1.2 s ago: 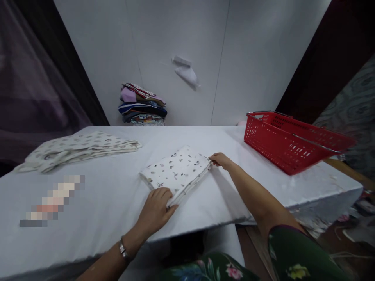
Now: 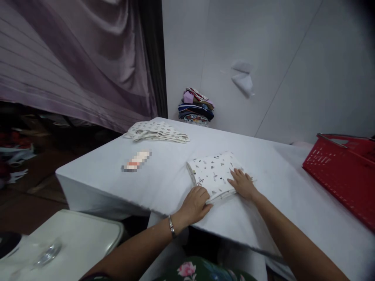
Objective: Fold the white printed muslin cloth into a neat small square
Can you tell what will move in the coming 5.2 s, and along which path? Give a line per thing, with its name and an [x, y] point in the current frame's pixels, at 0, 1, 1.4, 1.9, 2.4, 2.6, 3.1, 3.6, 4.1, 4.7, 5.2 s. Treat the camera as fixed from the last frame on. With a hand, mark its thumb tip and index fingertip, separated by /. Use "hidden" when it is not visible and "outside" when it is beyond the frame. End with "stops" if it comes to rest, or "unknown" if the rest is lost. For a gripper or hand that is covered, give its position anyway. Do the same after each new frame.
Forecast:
left hand: [211, 206]/[208, 204] [207, 176]/[202, 166] [207, 176]/[202, 166] [200, 168]/[196, 161] [195, 158]/[193, 151] [194, 157]/[190, 149] [198, 183]/[198, 182] [198, 189]/[199, 184] [196, 189]/[198, 184] [191, 195]/[197, 186] [188, 190]/[196, 187]
right hand: [231, 178]/[232, 169] [220, 160]/[223, 154] [224, 158]/[226, 153] [237, 164]/[239, 163] [238, 170]/[245, 171] [238, 172]/[244, 173] [234, 184]/[230, 181] [237, 188]/[233, 183] [242, 186]/[237, 183] [244, 193]/[237, 185] [246, 191]/[237, 184]

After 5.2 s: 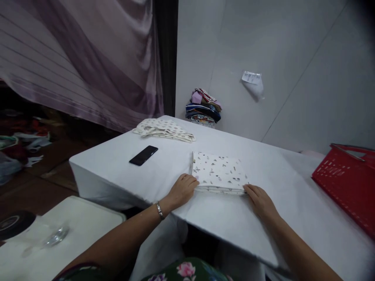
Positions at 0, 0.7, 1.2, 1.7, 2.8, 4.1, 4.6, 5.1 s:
left hand: [191, 189]/[199, 186] [212, 182]/[209, 171] [204, 172]/[204, 165] [193, 157]/[196, 151] [210, 164]/[207, 156] [199, 191]/[203, 177] [192, 184]/[207, 180] [198, 188]/[207, 175]
right hand: [250, 196]/[242, 188] [248, 193]/[243, 191] [215, 173]/[217, 165] [216, 174]/[217, 166] [220, 165]/[222, 159] [247, 181]/[250, 187] [245, 179]/[245, 182] [252, 170]/[249, 165]

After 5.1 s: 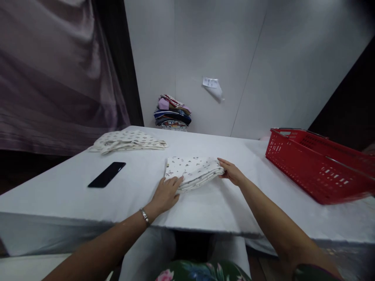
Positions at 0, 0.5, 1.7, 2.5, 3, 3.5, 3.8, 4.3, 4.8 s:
white printed muslin cloth: [192, 172] [191, 172] [194, 186] stops
left hand: [175, 193]/[182, 178] [178, 192]/[182, 176] [176, 165]/[177, 164] [176, 166]/[172, 161] [176, 165]/[172, 162] [175, 166]/[172, 163] [175, 166]/[172, 163] [168, 171]/[166, 174] [170, 171]/[168, 173]
right hand: [220, 163]/[217, 159] [219, 170]/[217, 160] [211, 159]/[215, 165] [213, 164]/[215, 166] [208, 164]/[210, 156] [198, 172]/[201, 163] [195, 179]/[197, 171] [178, 168]/[174, 167] [173, 166]/[171, 167]

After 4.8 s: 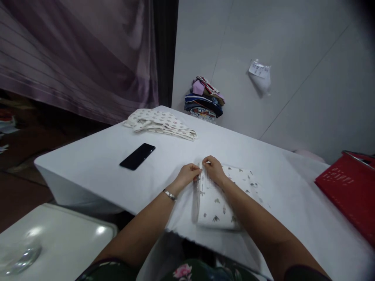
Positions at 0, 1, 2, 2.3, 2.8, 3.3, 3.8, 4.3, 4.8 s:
white printed muslin cloth: [227, 196] [231, 197] [226, 194] [223, 192] [223, 191] [225, 192] [229, 193] [233, 184] [234, 187]
left hand: [203, 171]/[199, 171] [201, 172]/[199, 171] [203, 170]/[200, 168] [201, 170]/[198, 167] [199, 169]/[196, 164] [204, 169]/[193, 159] [207, 168]/[198, 161] [212, 158]/[204, 161] [213, 177]/[204, 169]
right hand: [205, 164]/[203, 164] [201, 180]/[204, 183] [210, 196]/[209, 184] [236, 193]/[240, 181] [249, 193]/[253, 184] [255, 184]/[255, 189] [256, 188]/[254, 187] [261, 185]/[260, 186] unknown

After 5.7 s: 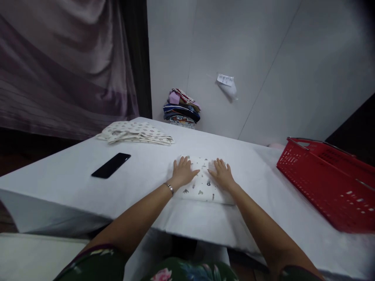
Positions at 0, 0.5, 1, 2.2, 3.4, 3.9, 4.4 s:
left hand: [198, 170]/[191, 161] [196, 167]/[190, 159] [182, 171]/[176, 166] [185, 170]/[175, 165] [182, 166]/[174, 165] [188, 173]/[182, 166] [187, 171]/[179, 167]
right hand: [209, 171]/[214, 162] [209, 166]/[214, 160] [228, 174]/[231, 173] [235, 175]/[231, 177] [226, 175]/[231, 170] [228, 178]/[233, 167] [212, 175]/[215, 168]

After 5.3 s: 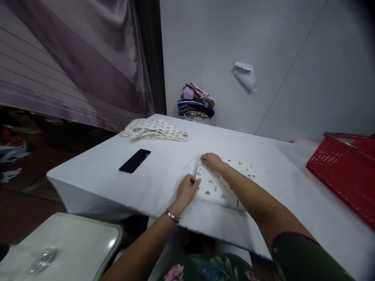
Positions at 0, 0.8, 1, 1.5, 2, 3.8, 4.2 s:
left hand: [199, 180]/[196, 183] [196, 183]/[195, 182] [198, 180]/[197, 173] [207, 179]/[202, 168] [204, 170]/[200, 166] [197, 195]/[200, 195] [200, 193]/[206, 197]
right hand: [204, 162]/[201, 161] [203, 157]/[202, 155] [209, 156]/[207, 152] [210, 165]/[211, 157] [247, 170]/[250, 165] [231, 172]/[230, 165] [231, 171]/[231, 167]

